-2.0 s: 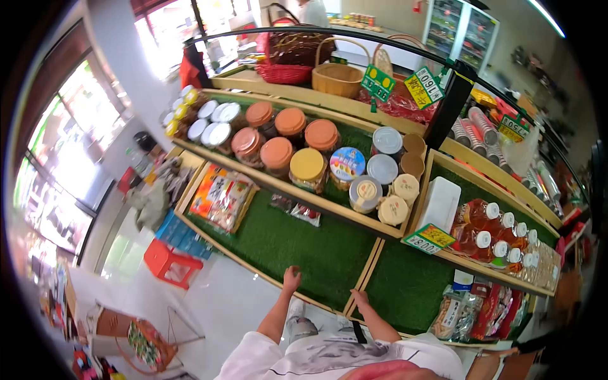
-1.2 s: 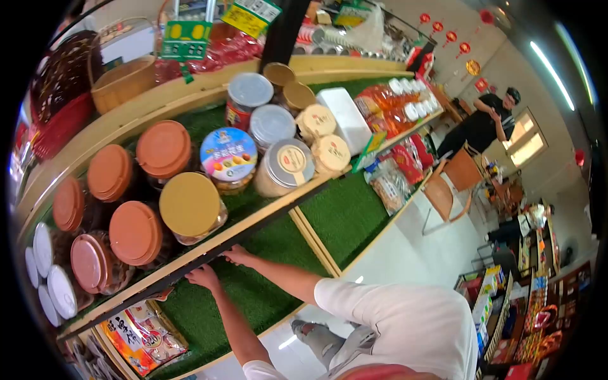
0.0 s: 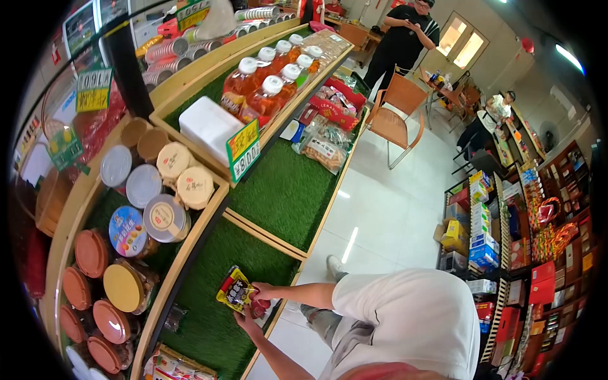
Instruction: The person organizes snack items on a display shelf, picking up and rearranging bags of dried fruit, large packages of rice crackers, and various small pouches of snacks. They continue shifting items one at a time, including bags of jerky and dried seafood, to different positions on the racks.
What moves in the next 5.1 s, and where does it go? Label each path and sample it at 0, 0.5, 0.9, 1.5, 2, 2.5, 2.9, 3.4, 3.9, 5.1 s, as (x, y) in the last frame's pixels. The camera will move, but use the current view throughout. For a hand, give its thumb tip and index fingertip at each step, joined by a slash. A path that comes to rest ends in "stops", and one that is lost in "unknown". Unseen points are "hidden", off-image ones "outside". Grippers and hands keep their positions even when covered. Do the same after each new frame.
yellow and black dried fruit pouch: (245, 296) (289, 266) (351, 208) (311, 167) (309, 176) stops
left hand: (246, 306)/(239, 304) (305, 275)/(289, 271) (364, 211)/(355, 205) (323, 164)/(313, 162) (318, 180)/(309, 185) (348, 220)/(337, 219) (368, 267)/(359, 273) (384, 321)/(382, 322) (334, 344)/(334, 344) (176, 326)/(173, 326)
right hand: (254, 300)/(252, 288) (309, 264)/(303, 256) (371, 208)/(368, 204) (325, 163)/(321, 158) (343, 166)/(337, 161) (398, 181)/(396, 183) (394, 193)/(393, 195) (362, 239)/(359, 238) (325, 250)/(326, 250) (185, 316)/(188, 313)

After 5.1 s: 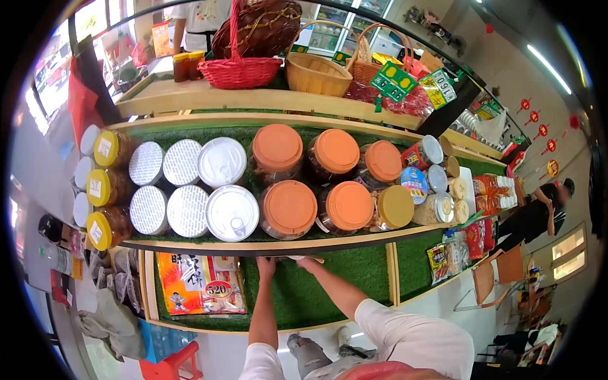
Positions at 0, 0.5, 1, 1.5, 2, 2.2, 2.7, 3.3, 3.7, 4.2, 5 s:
small green snack pouch: hidden (330, 302) (425, 303) (443, 293) (441, 268) (443, 256) (438, 234) stops
left hand: (273, 252)/(269, 249) (327, 313)/(323, 311) (427, 311)/(424, 307) (439, 292)/(438, 295) (446, 271)/(443, 267) (447, 258)/(443, 255) (442, 233)/(435, 230) (419, 281)/(414, 277) (402, 349)/(395, 348) outside outside
right hand: (290, 255)/(291, 255) (340, 310)/(337, 307) (431, 316)/(428, 310) (453, 304)/(454, 305) (451, 278)/(449, 277) (456, 265)/(456, 265) (454, 240)/(453, 234) (457, 272)/(455, 270) (442, 286)/(441, 289) (409, 323)/(407, 323) (356, 322)/(353, 323)

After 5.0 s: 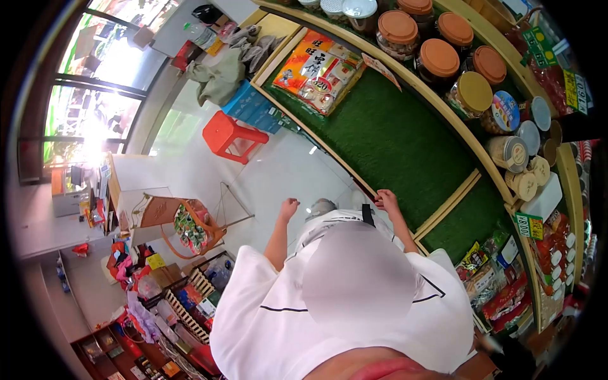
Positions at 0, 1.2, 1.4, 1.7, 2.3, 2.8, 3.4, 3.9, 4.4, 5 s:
large orange rice cracker bag: (318, 72) (304, 66) (313, 80) (342, 138) (377, 276) (390, 302) (435, 268) (461, 239) (464, 232) (441, 197)
left hand: (297, 202)/(296, 199) (284, 72)/(287, 73) (287, 86)/(289, 84) (309, 130)/(315, 124) (354, 247)/(363, 240) (381, 274)/(390, 268) (421, 242)/(422, 239) (440, 226)/(439, 217) (447, 234)/(444, 225) (415, 200)/(412, 190)
right hand: (380, 192)/(378, 192) (329, 91)/(335, 96) (334, 113)/(342, 116) (343, 179)/(347, 182) (354, 298)/(355, 296) (361, 317)/(363, 315) (412, 297)/(413, 295) (450, 274)/(452, 271) (461, 268)/(462, 265) (452, 236)/(455, 232)

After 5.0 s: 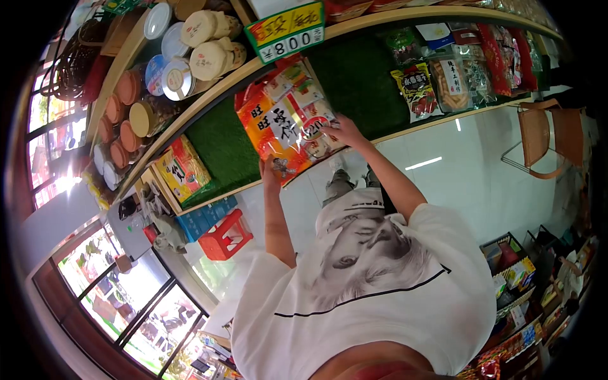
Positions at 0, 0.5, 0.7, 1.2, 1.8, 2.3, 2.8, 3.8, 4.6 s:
large orange rice cracker bag: (289, 119) (276, 120) stops
left hand: (270, 157)/(267, 152) (253, 146)/(247, 140) (255, 158)/(249, 151) (315, 220)/(310, 209) (283, 241)/(280, 237) (264, 260)/(267, 258) (228, 232)/(229, 228) (171, 191)/(174, 191) (175, 204)/(178, 198)
right hand: (323, 131)/(328, 119) (310, 142)/(318, 125) (320, 148)/(325, 133) (371, 197)/(370, 193) (349, 204)/(351, 200) (293, 221)/(297, 217) (274, 204)/(279, 202) (194, 179)/(206, 169) (196, 201)/(207, 188)

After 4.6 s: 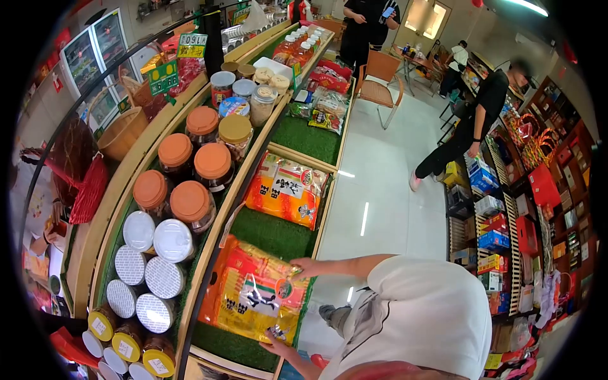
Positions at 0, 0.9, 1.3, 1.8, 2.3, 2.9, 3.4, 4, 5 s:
large yellow rice cracker bag: (257, 295) (281, 191) (282, 195) stops
left hand: (267, 333)/(260, 338) (294, 211)/(282, 225) (283, 219)/(279, 235) (305, 168)/(302, 178) (325, 144)/(323, 151) (331, 142)/(328, 150) (332, 145)/(330, 153) (365, 185)/(362, 194) (347, 221)/(344, 230)
right hand: (294, 280)/(289, 266) (327, 162)/(321, 156) (336, 159)/(329, 155) (371, 121)/(368, 122) (385, 117)/(385, 121) (381, 110)/(381, 113) (383, 113)/(383, 116) (361, 134)/(359, 136) (344, 150)/(346, 154)

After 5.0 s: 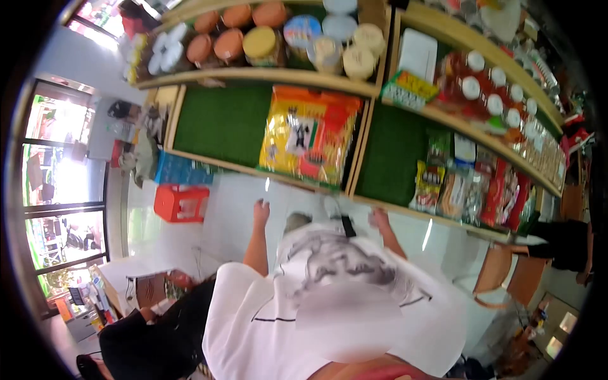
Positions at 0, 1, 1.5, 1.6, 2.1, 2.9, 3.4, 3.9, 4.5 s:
left hand: (268, 200)/(263, 196) (260, 155)/(254, 151) (263, 157)/(262, 160) (264, 158)/(262, 161) (262, 163)/(260, 165) (265, 156)/(262, 155) (285, 142)/(277, 140) (281, 143)/(276, 145) (282, 137)/(277, 140)
right hand: (373, 206)/(371, 210) (334, 183)/(345, 182) (336, 188)/(335, 190) (336, 187)/(336, 190) (337, 186)/(340, 189) (345, 184)/(348, 189) (334, 151)/(347, 154) (337, 162)/(344, 167) (340, 151)/(346, 156)

